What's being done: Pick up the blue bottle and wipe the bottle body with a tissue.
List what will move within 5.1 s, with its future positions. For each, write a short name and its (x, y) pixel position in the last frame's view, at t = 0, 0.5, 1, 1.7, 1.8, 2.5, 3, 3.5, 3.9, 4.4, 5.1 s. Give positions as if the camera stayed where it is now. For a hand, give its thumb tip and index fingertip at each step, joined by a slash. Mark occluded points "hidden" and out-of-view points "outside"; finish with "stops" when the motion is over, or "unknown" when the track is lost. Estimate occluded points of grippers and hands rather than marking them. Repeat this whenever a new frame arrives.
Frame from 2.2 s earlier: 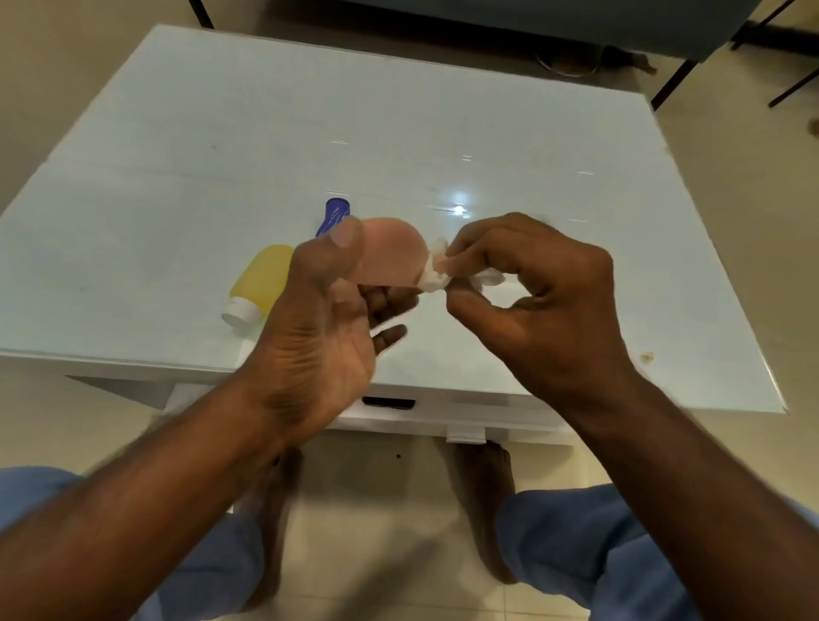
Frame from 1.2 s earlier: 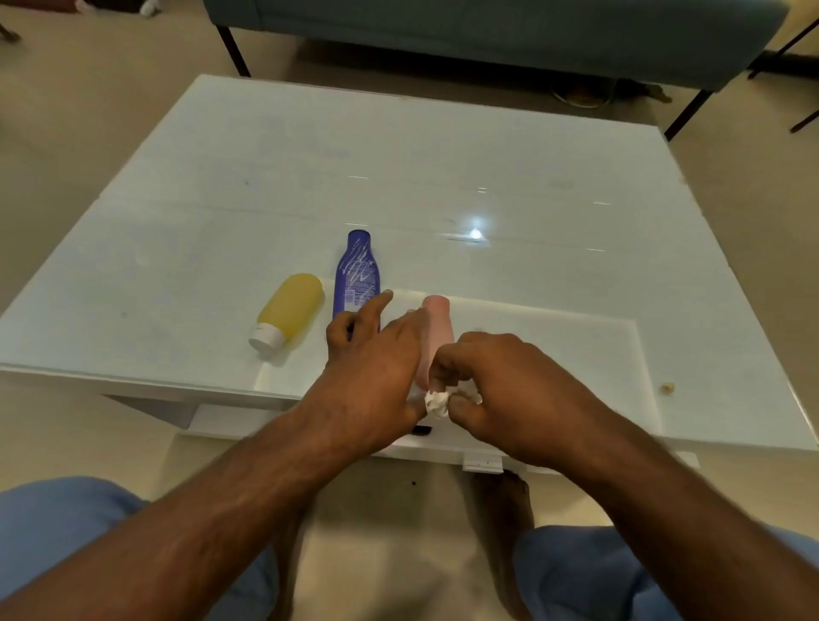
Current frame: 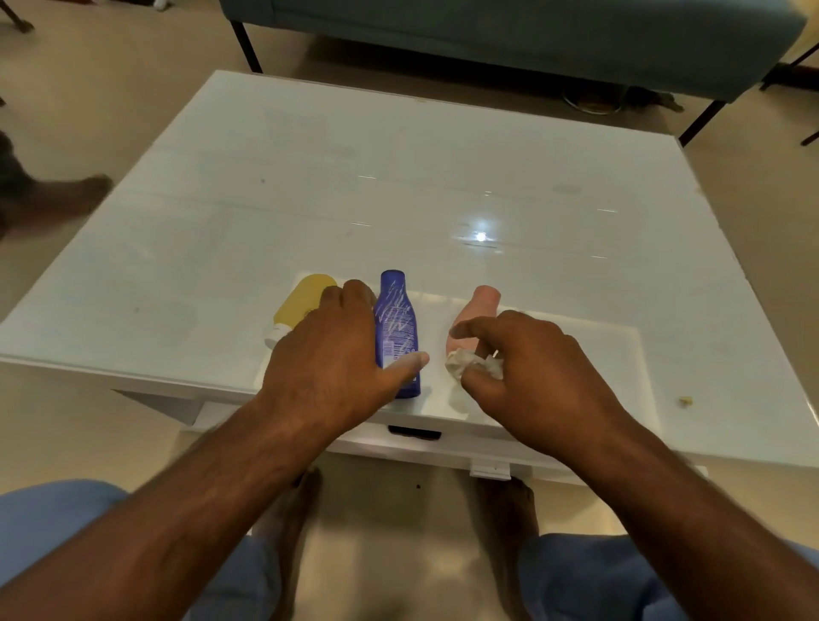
blue lotion bottle: (397, 333) (402, 293) (453, 326) (451, 373) (462, 364) (446, 324) (446, 326) (465, 315) (432, 301) (445, 306) (431, 334)
crumpled white tissue: (468, 364) (486, 325) (486, 284) (464, 321) (499, 292) (494, 289) (476, 329) (517, 284) (431, 351) (397, 411) (465, 314)
left hand: (429, 358)/(372, 293) (431, 323)/(409, 304) (410, 273)/(499, 346) (389, 293)/(476, 391) (394, 301)/(483, 384) (424, 295)/(468, 337) (431, 292)/(460, 345) (421, 286)/(466, 321) (370, 266)/(469, 288) (357, 265)/(473, 320) (435, 306)/(454, 312)
right hand: (454, 357)/(450, 321) (478, 324)/(482, 308) (486, 284)/(494, 264) (462, 321)/(469, 322) (498, 293)/(504, 291) (493, 293)/(505, 288) (465, 332)/(483, 329) (514, 284)/(520, 279) (442, 352)/(446, 340) (391, 416)/(392, 388) (467, 311)/(475, 313)

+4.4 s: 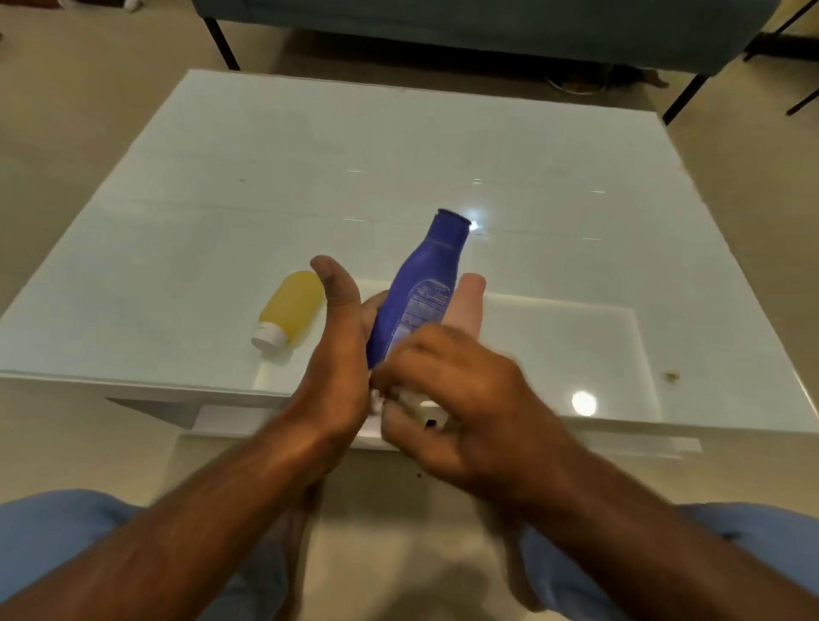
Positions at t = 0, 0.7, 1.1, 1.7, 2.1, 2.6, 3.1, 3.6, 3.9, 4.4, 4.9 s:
blue lotion bottle: (420, 294) (411, 322) (415, 341) (402, 324) (395, 332) (396, 326) (393, 320) (391, 342) (365, 331) (368, 339) (370, 337)
crumpled white tissue: (380, 401) (443, 301) (436, 312) (387, 380) (360, 379) (377, 378) (392, 349) (418, 320) (384, 402) (399, 392) (374, 441)
left hand: (330, 258)/(452, 307) (413, 295)/(434, 300) (384, 284)/(444, 321) (398, 293)/(438, 324) (397, 303)/(409, 335) (386, 286)/(442, 314) (374, 259)/(436, 306) (383, 264)/(422, 313) (354, 264)/(396, 292) (362, 261)/(398, 294) (340, 270)/(401, 308)
right hand: (374, 406)/(375, 379) (445, 299)/(452, 300) (442, 316)/(448, 309) (401, 379)/(392, 366) (386, 404)/(376, 388) (400, 388)/(387, 376) (416, 352)/(404, 341) (419, 321)/(421, 305) (398, 391)/(394, 381) (401, 385)/(399, 378) (384, 423)/(372, 415)

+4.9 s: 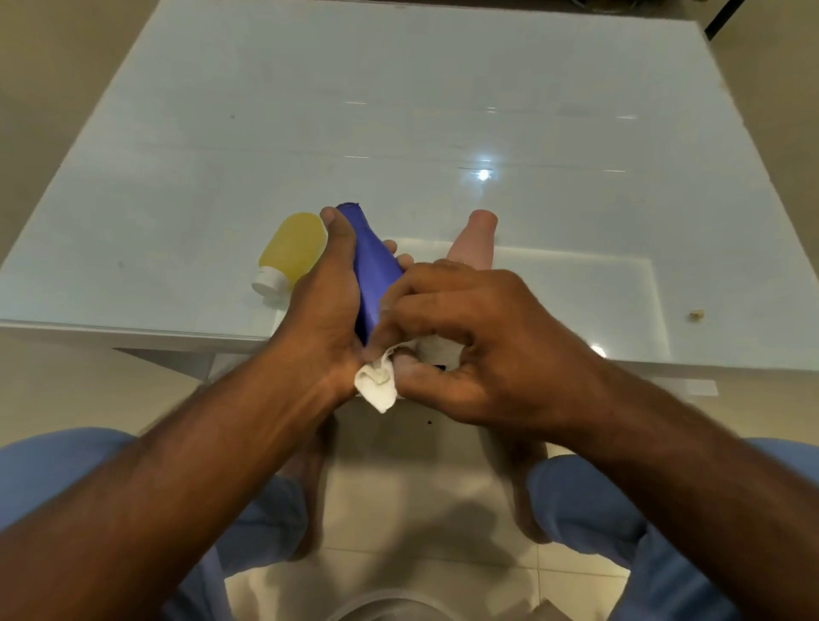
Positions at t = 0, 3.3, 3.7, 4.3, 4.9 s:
blue lotion bottle: (374, 275) (375, 305) (387, 321) (402, 308) (343, 261)
crumpled white tissue: (380, 379) (408, 313) (413, 283) (427, 274) (375, 323)
left hand: (339, 202)/(407, 244) (371, 202)/(409, 260) (388, 215)/(411, 263) (398, 213)/(436, 226) (293, 203)/(329, 207)
right hand: (391, 361)/(378, 353) (411, 321)/(406, 284) (421, 290)/(417, 274) (432, 274)/(428, 264) (391, 323)/(390, 317)

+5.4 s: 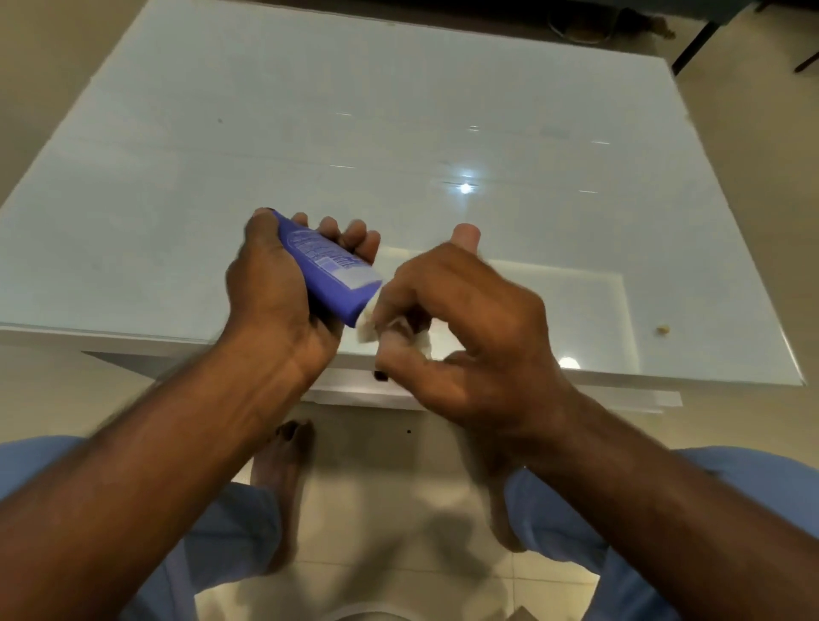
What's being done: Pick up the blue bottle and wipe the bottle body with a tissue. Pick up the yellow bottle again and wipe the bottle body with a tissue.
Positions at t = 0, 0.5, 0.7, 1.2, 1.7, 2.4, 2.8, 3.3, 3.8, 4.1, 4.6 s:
blue lotion bottle: (328, 269) (351, 288) (370, 289) (399, 319) (406, 379) (401, 371) (378, 366) (389, 302) stops
yellow bottle with white cap: (273, 258) (273, 258) (273, 258) (273, 258) (273, 258) (273, 258) (273, 258) (273, 258) (279, 274) (282, 283) (312, 309)
crumpled white tissue: (379, 323) (513, 292) (501, 301) (495, 306) (499, 308) (495, 305) (515, 293) (539, 274) (531, 245) (530, 238) (513, 301)
left hand: (282, 208)/(316, 216) (345, 205)/(361, 222) (340, 207)/(343, 225) (413, 262)/(343, 200) (431, 360)/(376, 259) (415, 350)/(382, 254) (392, 280)/(351, 225) (417, 399)/(391, 268) (392, 267)/(334, 200) (311, 277)/(256, 251) (284, 252)/(281, 239)
right hand: (392, 317)/(390, 321) (518, 280)/(513, 279) (513, 290)/(514, 283) (499, 305)/(510, 291) (503, 310)/(525, 319) (511, 313)/(515, 305) (533, 287)/(532, 283) (550, 275)/(543, 266) (529, 241)/(530, 208) (527, 236)/(528, 208) (502, 263)/(485, 229)

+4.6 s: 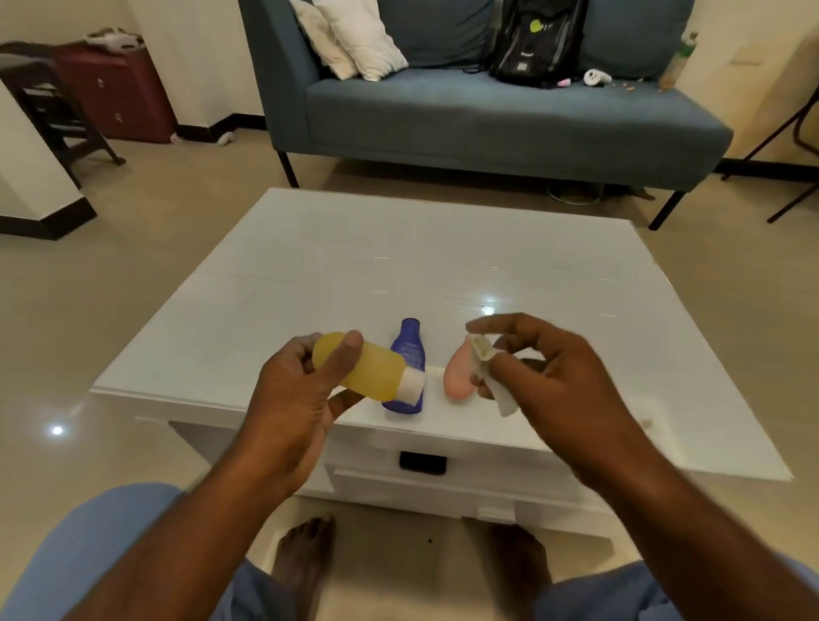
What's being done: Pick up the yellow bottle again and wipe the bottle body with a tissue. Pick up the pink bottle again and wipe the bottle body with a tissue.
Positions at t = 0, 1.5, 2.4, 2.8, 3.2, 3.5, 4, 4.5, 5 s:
pink bottle: (461, 371) (461, 371) (461, 371) (461, 371) (461, 371) (461, 371) (461, 371) (461, 371) (485, 354)
yellow bottle with white cap: (367, 369) (403, 392) (397, 387) (408, 402) (405, 394) (396, 369) (346, 368) stops
crumpled white tissue: (491, 371) (446, 365) (459, 372) (455, 366) (469, 362) (497, 341) (512, 354) (516, 339) (526, 321)
left hand: (355, 336)/(349, 332) (438, 396)/(430, 361) (421, 386)/(411, 355) (438, 402)/(426, 368) (436, 392)/(425, 355) (413, 364)/(399, 332) (366, 333)/(330, 327) (467, 332)/(451, 314) (491, 364)/(477, 342)
right hand: (484, 348)/(471, 326) (450, 366)/(436, 349) (436, 375)/(444, 351) (439, 366)/(448, 345) (448, 360)/(459, 341) (476, 332)/(490, 317) (505, 351)/(502, 341) (511, 331)/(508, 323) (519, 313)/(519, 305)

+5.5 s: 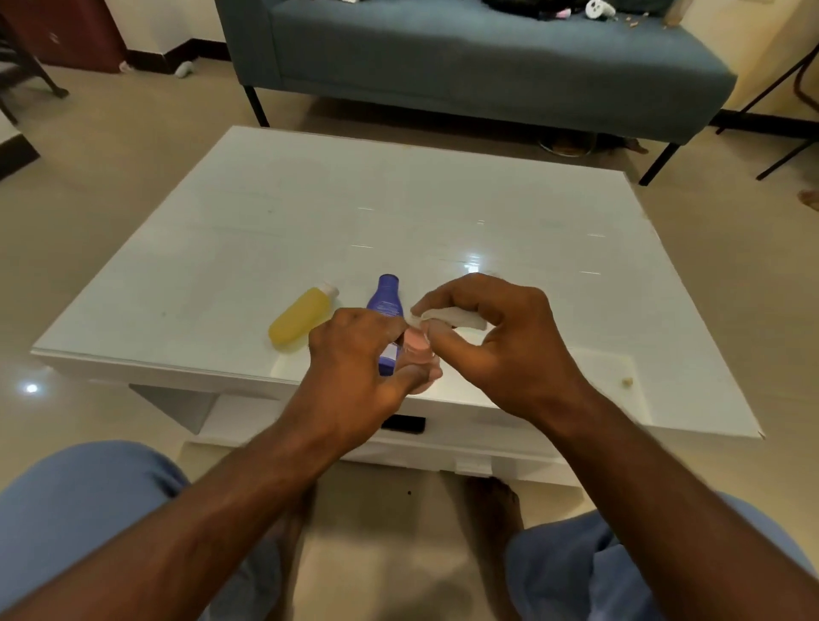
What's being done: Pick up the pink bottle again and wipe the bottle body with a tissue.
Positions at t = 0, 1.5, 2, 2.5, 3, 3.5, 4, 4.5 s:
pink bottle: (416, 359) (387, 336) (396, 339) (410, 348) (404, 347) (402, 342) (404, 334) (469, 335)
crumpled white tissue: (445, 319) (438, 324) (445, 314) (448, 312) (442, 322) (445, 318) (449, 349) (491, 358)
left hand: (437, 361)/(413, 325) (409, 336)/(394, 304) (413, 345)/(396, 316) (427, 357)/(408, 333) (421, 353)/(401, 337) (423, 341)/(407, 320) (399, 303)/(399, 300) (400, 344)/(386, 320)
right hand: (431, 325)/(423, 310) (424, 327)/(423, 311) (430, 316)/(429, 302) (434, 315)/(433, 302) (426, 323)/(421, 309) (426, 319)/(427, 308) (428, 329)/(418, 333) (467, 342)/(491, 352)

